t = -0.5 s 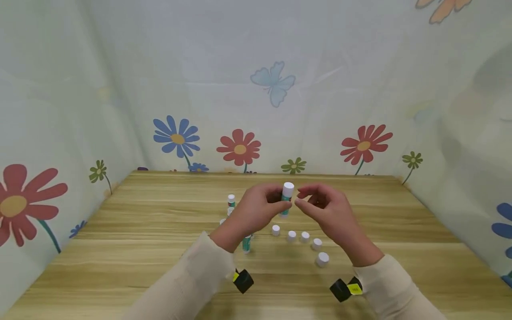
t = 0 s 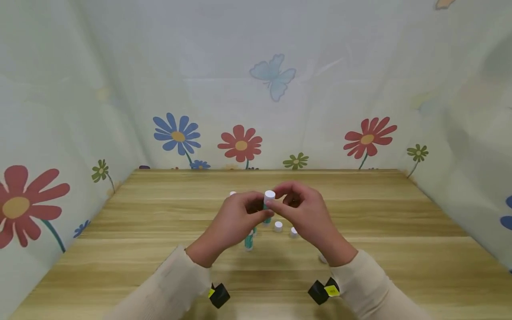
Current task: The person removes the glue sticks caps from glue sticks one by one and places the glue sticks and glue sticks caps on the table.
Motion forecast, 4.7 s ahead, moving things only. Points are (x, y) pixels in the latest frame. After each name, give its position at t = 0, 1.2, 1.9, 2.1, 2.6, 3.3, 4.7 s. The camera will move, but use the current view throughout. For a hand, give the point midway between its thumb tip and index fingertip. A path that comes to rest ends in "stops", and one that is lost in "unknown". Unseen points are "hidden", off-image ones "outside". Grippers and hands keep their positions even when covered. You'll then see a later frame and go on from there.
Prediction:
teal and white glue stick: (268, 212) (268, 218) (269, 219) (269, 219) (270, 226) (257, 214) (220, 218)
white glue stick cap: (270, 196) (272, 202) (272, 203) (273, 203) (273, 210) (285, 201) (285, 243)
left hand: (280, 206) (280, 212) (280, 212) (281, 213) (280, 219) (266, 207) (229, 217)
right hand: (274, 197) (273, 204) (274, 201) (274, 203) (274, 206) (286, 198) (286, 241)

